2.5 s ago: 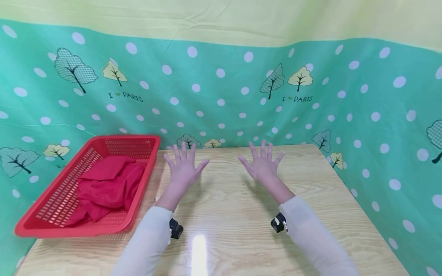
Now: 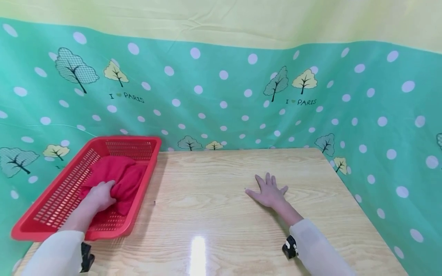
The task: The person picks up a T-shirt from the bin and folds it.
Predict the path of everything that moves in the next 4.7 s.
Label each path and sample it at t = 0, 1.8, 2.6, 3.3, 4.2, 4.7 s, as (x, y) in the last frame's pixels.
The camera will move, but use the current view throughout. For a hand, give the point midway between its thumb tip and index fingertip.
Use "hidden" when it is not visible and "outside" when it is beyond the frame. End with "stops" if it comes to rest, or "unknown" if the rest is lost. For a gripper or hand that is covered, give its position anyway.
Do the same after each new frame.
red T-shirt: (116, 182) (232, 193) (233, 193) (235, 194) (232, 199) (233, 199)
left hand: (109, 194) (222, 193) (214, 205) (214, 212) (194, 219) (204, 173)

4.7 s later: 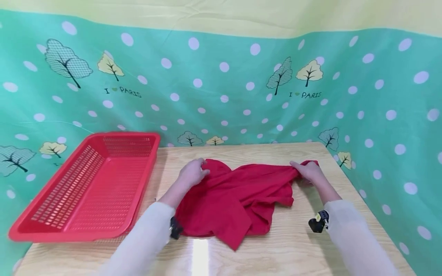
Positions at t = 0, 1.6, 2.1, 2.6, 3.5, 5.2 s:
red T-shirt: (235, 198) (238, 193) (236, 195) (236, 194) (236, 193) (244, 210)
left hand: (205, 170) (203, 186) (210, 187) (211, 192) (214, 197) (178, 263)

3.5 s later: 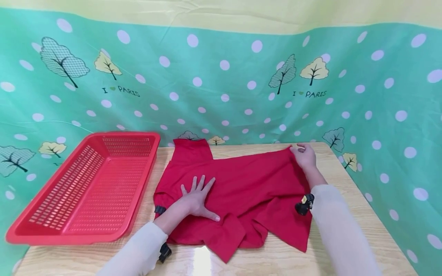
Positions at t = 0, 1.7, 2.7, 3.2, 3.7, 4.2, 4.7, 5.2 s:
red T-shirt: (236, 195) (244, 214) (240, 214) (239, 212) (240, 212) (238, 213) (240, 212) (242, 212)
left hand: (214, 199) (175, 269) (194, 178) (179, 152) (172, 156) (177, 160) (170, 154) (175, 156)

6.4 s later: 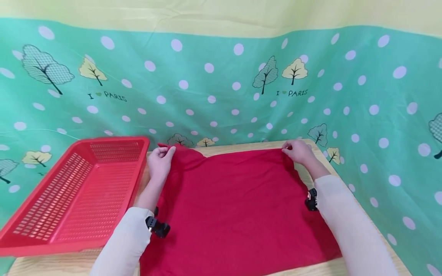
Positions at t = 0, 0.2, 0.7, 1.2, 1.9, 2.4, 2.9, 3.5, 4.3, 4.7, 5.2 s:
red T-shirt: (236, 210) (236, 211) (237, 215) (239, 223) (239, 224) (239, 225) (238, 218) (234, 203) stops
left hand: (168, 149) (166, 156) (166, 181) (168, 239) (192, 223) (194, 224) (191, 216) unknown
right hand: (282, 150) (282, 153) (293, 166) (300, 189) (300, 192) (290, 183) (282, 187) (279, 174) (287, 194) (301, 222) (313, 237)

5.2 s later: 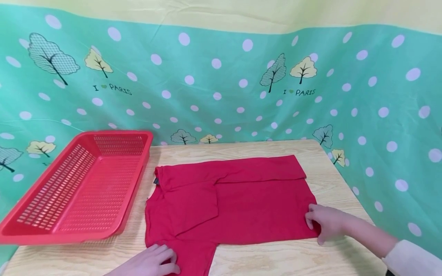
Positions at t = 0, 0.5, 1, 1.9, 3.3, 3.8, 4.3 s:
red T-shirt: (235, 202) (233, 202) (232, 202) (231, 188) (232, 182) stops
left hand: outside outside (166, 242) (164, 169) (186, 192) (211, 198) (263, 205)
right hand: (315, 239) (316, 234) (315, 226) (307, 185) (295, 172) (296, 174) (295, 166)

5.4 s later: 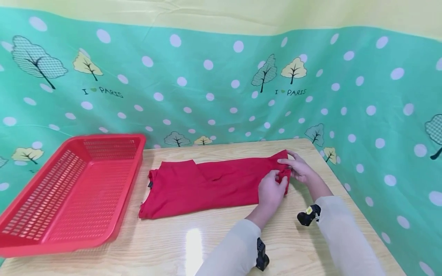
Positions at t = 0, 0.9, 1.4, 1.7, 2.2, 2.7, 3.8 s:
red T-shirt: (218, 185) (206, 187) (201, 186) stops
left hand: (283, 177) (254, 178) (232, 194) (226, 200) (221, 202) (253, 207) (230, 209)
right hand: (282, 156) (248, 151) (227, 163) (219, 171) (243, 163) (247, 163) (231, 159)

